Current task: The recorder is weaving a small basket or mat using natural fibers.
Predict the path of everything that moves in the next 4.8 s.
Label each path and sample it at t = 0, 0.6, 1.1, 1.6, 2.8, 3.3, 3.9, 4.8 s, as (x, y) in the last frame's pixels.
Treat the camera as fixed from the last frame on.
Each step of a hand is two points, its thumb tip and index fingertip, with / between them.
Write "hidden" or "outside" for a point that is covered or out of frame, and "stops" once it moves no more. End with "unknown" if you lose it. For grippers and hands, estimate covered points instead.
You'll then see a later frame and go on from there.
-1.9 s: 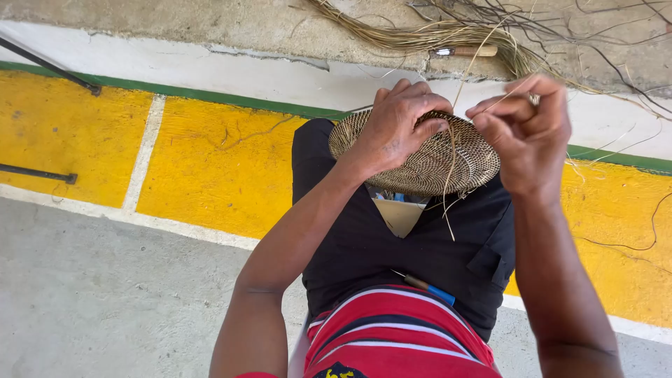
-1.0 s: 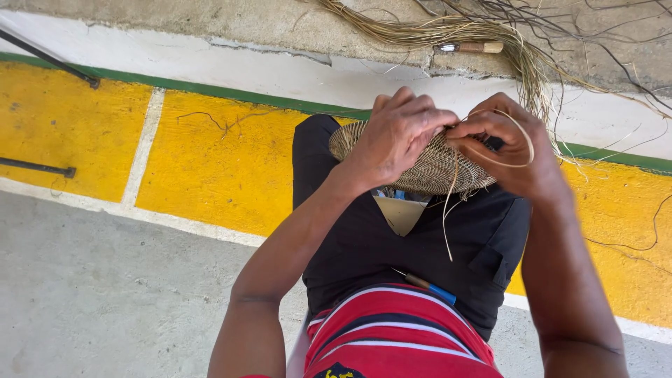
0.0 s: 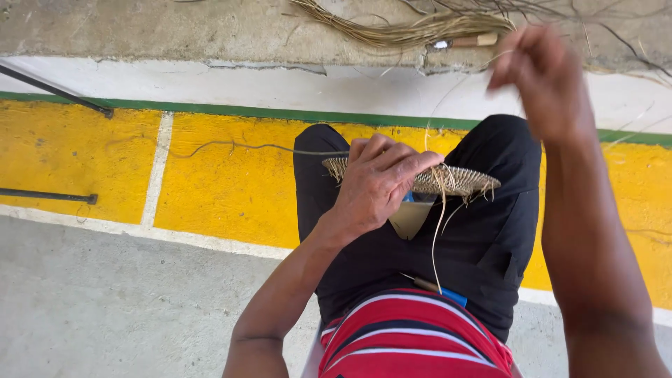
round woven fiber mat: (412, 175) (410, 173) (405, 172) (412, 160) (419, 159) (417, 157) (415, 159) (420, 158)
pale weaving fiber strand: (454, 90) (456, 153) (454, 152) (459, 138) (439, 107) (512, 61) (488, 100) (452, 65)
long dark fiber strand: (226, 143) (216, 169) (250, 140) (197, 157) hidden (231, 159) (230, 157) (251, 151)
left hand: (418, 176)/(440, 155) (428, 181)/(410, 173) (421, 169)/(427, 155) (428, 145)/(449, 130) (430, 137)/(448, 126) (424, 133)/(439, 117) (424, 136)/(440, 119) (421, 136)/(446, 125)
right hand: (502, 59)/(508, 58) (449, 164)/(457, 158) (444, 145)/(448, 137) (464, 132)/(468, 126) (443, 54)/(462, 77) (482, 134)/(504, 116) (456, 139)/(466, 137) (474, 20)/(468, 34)

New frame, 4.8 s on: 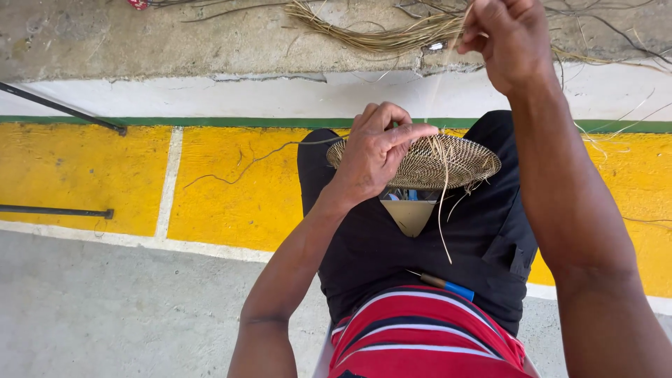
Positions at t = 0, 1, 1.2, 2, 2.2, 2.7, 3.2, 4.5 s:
pale weaving fiber strand: (441, 73) (430, 86) (451, 87) (465, 100) (468, 118) (462, 178) (463, 182) (438, 80)
long dark fiber strand: (254, 161) (263, 147) (245, 156) (240, 164) (241, 164) (229, 145) (246, 140) (258, 162)
left hand: (413, 141)/(435, 129) (419, 128)/(423, 108) (406, 136)/(426, 121) (407, 138)/(425, 118) (409, 137)/(426, 118) (409, 147)/(430, 130) (411, 151)/(433, 134) (411, 131)/(410, 121)
right hand: (458, 31)/(454, 45) outside/(433, 21) (570, 0)/(541, 7) (435, 142)/(436, 135) (432, 141)/(431, 136) (427, 126)/(415, 126) (432, 140)/(421, 138) outside

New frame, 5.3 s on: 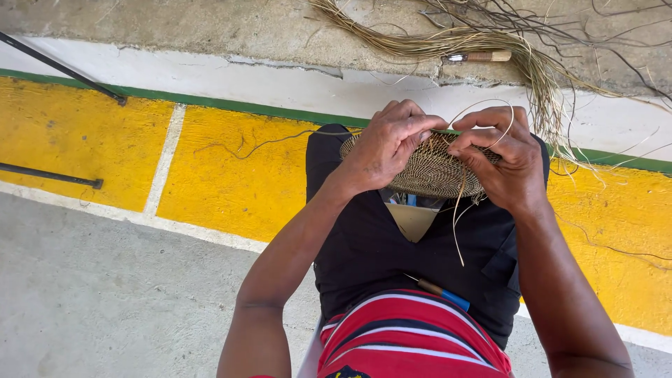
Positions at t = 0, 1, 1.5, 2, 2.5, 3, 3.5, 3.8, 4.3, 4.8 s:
round woven fiber mat: (424, 164) (435, 165) (438, 164) (435, 160) (426, 161) (425, 163) (432, 165) stops
pale weaving fiber strand: (498, 101) (446, 106) (445, 104) (454, 80) (478, 92) (475, 119) (454, 168) (440, 123) (440, 120) (437, 101)
long dark fiber strand: (260, 145) (270, 154) (272, 147) (274, 143) (263, 155) (261, 160) (267, 149) (275, 154) (273, 150) (267, 139)
left hand: (429, 138)/(446, 124) (431, 143)/(448, 130) (434, 138)/(450, 129) (431, 126)/(440, 107) (433, 133)/(441, 121) (433, 135)/(443, 120) (429, 144)/(442, 132) (431, 144)/(444, 132) (433, 142)/(445, 132) (433, 143)/(440, 132)
right hand: (451, 153)/(453, 145) (463, 76)/(460, 79) (449, 82)/(460, 99) (489, 18)/(487, 41) (456, 147)/(464, 137) (448, 147)/(446, 141) (441, 130)/(435, 122) (454, 112)/(443, 106) (441, 111)/(439, 114) (443, 58)/(459, 74)

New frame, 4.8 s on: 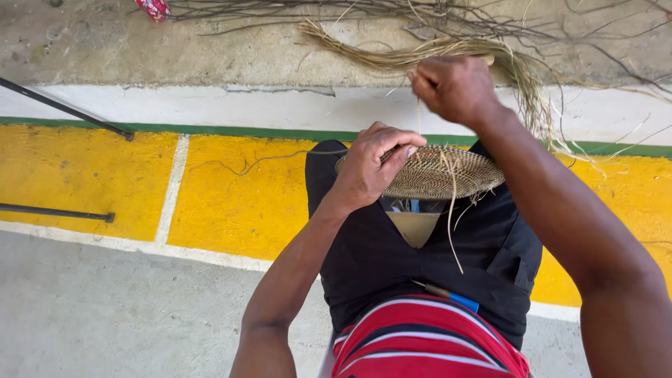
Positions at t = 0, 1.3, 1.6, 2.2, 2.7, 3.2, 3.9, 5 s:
round woven fiber mat: (421, 171) (421, 197) (418, 198) (414, 196) (400, 196) (398, 198) stops
pale weaving fiber strand: (418, 110) (465, 117) (466, 121) (451, 120) (425, 124) (434, 118) (438, 124) (440, 130)
long dark fiber strand: (257, 161) (271, 192) (241, 224) (271, 237) (218, 209) (217, 185) (213, 170) (226, 120)
left hand: (415, 151)/(421, 140) (409, 211)/(410, 196) (417, 222)/(413, 214) (383, 224)/(375, 211) (376, 204)/(375, 195) (369, 191)/(369, 187) (372, 192)/(375, 187) (377, 199)/(379, 181)
right hand: (419, 70)/(436, 83) (443, 216)/(454, 203) (445, 217)/(458, 209) (444, 203)/(455, 189) (432, 202)/(420, 190) (426, 209)/(417, 198) (415, 206)/(410, 194) (417, 216)/(405, 194)

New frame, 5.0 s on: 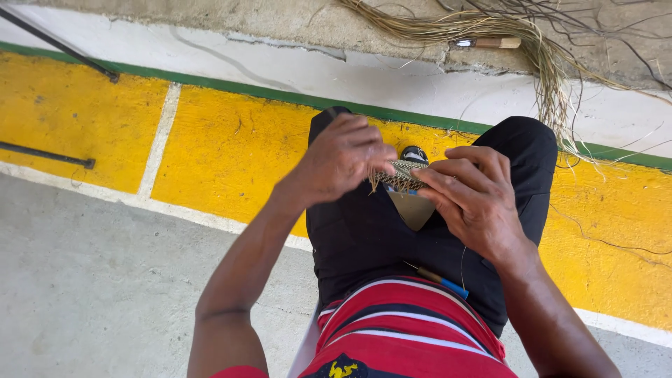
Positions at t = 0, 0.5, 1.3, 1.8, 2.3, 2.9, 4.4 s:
round woven fiber mat: (407, 176) (426, 175) (432, 175) (424, 170) (422, 172) (429, 167) (422, 152)
pale weaving fiber strand: (467, 105) (483, 98) (472, 87) (444, 96) (424, 107) (451, 95) (498, 92)
long dark fiber strand: (231, 65) (252, 166) (256, 121) (227, 107) (210, 73) (228, 101) (237, 118)
left hand: (387, 173)/(392, 154) (427, 200)/(430, 180) (422, 181)/(444, 165) (430, 174)/(429, 163) (426, 176)/(436, 161) (438, 165)/(442, 151) (435, 131)/(466, 120)
right hand: (428, 195)/(419, 171) (462, 205)/(476, 184) (463, 187)/(472, 176) (446, 180)/(449, 161) (447, 180)/(445, 165) (472, 170)/(481, 161) (489, 153)/(526, 133)

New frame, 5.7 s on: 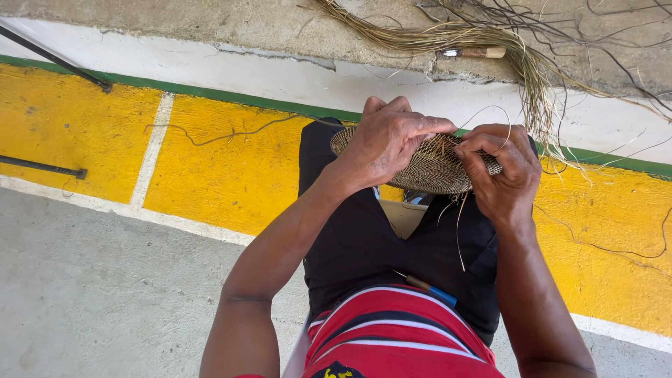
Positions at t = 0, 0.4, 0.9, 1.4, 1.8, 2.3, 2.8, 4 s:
round woven fiber mat: (416, 160) (416, 160) (417, 159) (416, 164) (420, 174) (422, 172) (426, 170) (415, 162)
pale weaving fiber strand: (494, 106) (495, 107) (489, 116) (482, 122) (469, 176) (465, 166) (438, 124) (475, 120)
long dark fiber strand: (231, 134) (223, 115) (228, 130) (229, 131) (218, 127) (234, 128) (237, 132) (227, 118)
left hand: (427, 139)/(452, 128) (425, 141)/(450, 129) (421, 142)/(450, 127) (419, 148)/(447, 126) (422, 170)/(425, 160) (431, 163)/(431, 155) (425, 157)/(440, 146) (424, 149)/(447, 131)
right hand: (455, 149)/(468, 144) (454, 149)/(468, 146) (449, 150)/(453, 143) (441, 158)/(446, 151) (447, 167)/(436, 157) (471, 92)/(464, 92) (433, 87)/(462, 106) (449, 162)/(456, 157)

